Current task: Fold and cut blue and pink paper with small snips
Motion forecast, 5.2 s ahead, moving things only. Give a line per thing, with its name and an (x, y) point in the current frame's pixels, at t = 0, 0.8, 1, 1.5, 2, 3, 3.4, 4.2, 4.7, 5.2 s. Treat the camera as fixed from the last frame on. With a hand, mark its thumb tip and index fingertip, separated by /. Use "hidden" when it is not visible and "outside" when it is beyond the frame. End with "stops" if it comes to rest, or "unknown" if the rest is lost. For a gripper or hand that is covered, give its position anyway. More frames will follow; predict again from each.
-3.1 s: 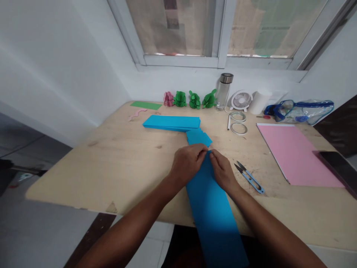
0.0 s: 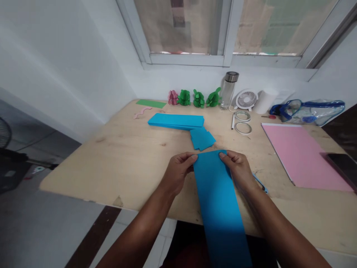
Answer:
long blue paper sheet: (220, 204) (223, 204) (222, 202) (222, 202) (224, 208) (229, 186) (226, 194) (205, 188) (186, 188) (192, 185)
left hand: (200, 157)/(200, 159) (203, 158)/(204, 165) (205, 156)/(206, 164) (225, 151)/(213, 168) (226, 169)/(216, 185) (184, 194)/(173, 206) (165, 177)/(163, 182) (195, 206)/(201, 186) (182, 179)/(180, 168) (179, 201)/(184, 189)

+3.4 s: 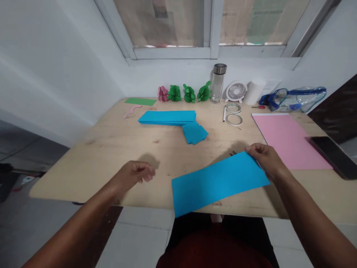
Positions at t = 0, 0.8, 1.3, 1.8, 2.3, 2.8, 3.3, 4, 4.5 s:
long blue paper sheet: (219, 182) (198, 179) (181, 180) (186, 177) (184, 177) (183, 177) (183, 178) (188, 176) (190, 177)
left hand: (159, 172)/(158, 177) (190, 195)/(195, 177) (176, 172)/(175, 162) (174, 193)/(178, 182) (170, 193)/(174, 183) (167, 192)/(171, 181) (168, 191)/(175, 183) stops
right hand: (245, 148)/(253, 155) (215, 184)/(207, 167) (188, 177)/(186, 161) (194, 172)/(193, 160) (190, 172)/(190, 160) (189, 172)/(188, 161) (189, 172)/(188, 160) (195, 192)/(193, 179) (212, 190)/(207, 176)

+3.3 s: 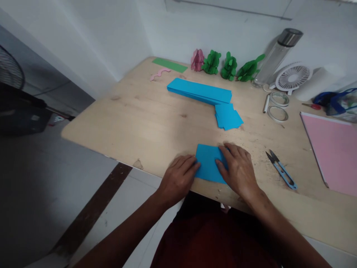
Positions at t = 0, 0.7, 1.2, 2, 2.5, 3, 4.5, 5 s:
long blue paper sheet: (212, 164) (217, 164) (218, 165) (218, 164) (218, 165) (220, 163) (218, 164) (231, 165)
left hand: (195, 173)/(202, 166) (194, 174)/(204, 166) (194, 173)/(204, 166) (193, 173)/(204, 166) (194, 173)/(204, 166) (194, 173)/(203, 165) (194, 164)/(195, 151) (223, 169)/(222, 148)
right hand: (219, 159)/(219, 147) (223, 183)/(221, 167) (240, 186)/(237, 170) (248, 167)/(243, 155) (236, 175)/(236, 159) (199, 196)/(201, 167) (226, 188)/(227, 165) (231, 184)/(239, 159)

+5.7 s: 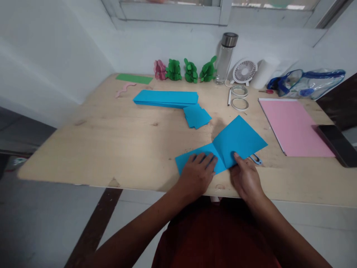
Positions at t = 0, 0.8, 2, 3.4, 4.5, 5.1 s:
long blue paper sheet: (223, 151) (209, 157) (199, 166) (202, 161) (195, 164) (195, 168)
left hand: (215, 172)/(217, 161) (220, 182)/(222, 164) (180, 190)/(186, 177) (186, 183)/(185, 166) (183, 184)/(184, 166) (188, 185)/(184, 166)
right hand: (235, 153)/(235, 155) (227, 166)/(220, 156) (221, 169)/(213, 155) (190, 179)/(184, 165) (187, 182)/(185, 155) (193, 170)/(187, 150)

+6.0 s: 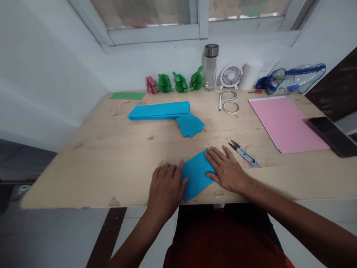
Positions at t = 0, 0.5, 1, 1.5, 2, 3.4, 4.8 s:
long blue paper sheet: (196, 174) (201, 176) (204, 177) (204, 176) (203, 174) (200, 173) (196, 175)
left hand: (187, 177)/(185, 162) (205, 164)/(207, 149) (208, 166)/(212, 151) (208, 167)/(210, 151) (209, 167)/(211, 154) (197, 163)/(197, 148) (193, 189)/(186, 173)
right hand: (207, 175)/(205, 155) (207, 175)/(204, 155) (213, 178)/(209, 162) (212, 179)/(211, 158) (227, 194)/(223, 173) (222, 193)/(218, 174) (204, 169)/(197, 157)

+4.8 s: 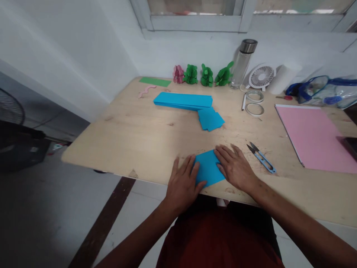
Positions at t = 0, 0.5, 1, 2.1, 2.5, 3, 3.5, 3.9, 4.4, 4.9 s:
long blue paper sheet: (209, 168) (207, 169) (213, 166) (213, 166) (215, 169) (208, 161) (208, 162) (217, 160) (224, 152) (224, 155)
small blue-handled snips: (261, 158) (261, 158) (261, 158) (257, 157) (262, 158) (253, 178) (249, 178) (251, 177) (252, 173) (251, 172)
left hand: (205, 180)/(200, 164) (201, 182)/(198, 163) (202, 187)/(202, 169) (204, 165)/(203, 153) (208, 153)/(209, 150) (202, 143)/(202, 143) (203, 143)/(204, 141) (216, 118)/(220, 135) (236, 106)/(234, 122) (227, 164)/(224, 146)
right hand: (218, 164)/(213, 152) (206, 167)/(199, 157) (234, 164)/(231, 147) (264, 164)/(256, 156) (266, 165)/(260, 165) (258, 181)/(251, 183) (252, 179)/(245, 179) (252, 176)/(246, 175) (254, 174)/(249, 170) (252, 174)/(247, 170)

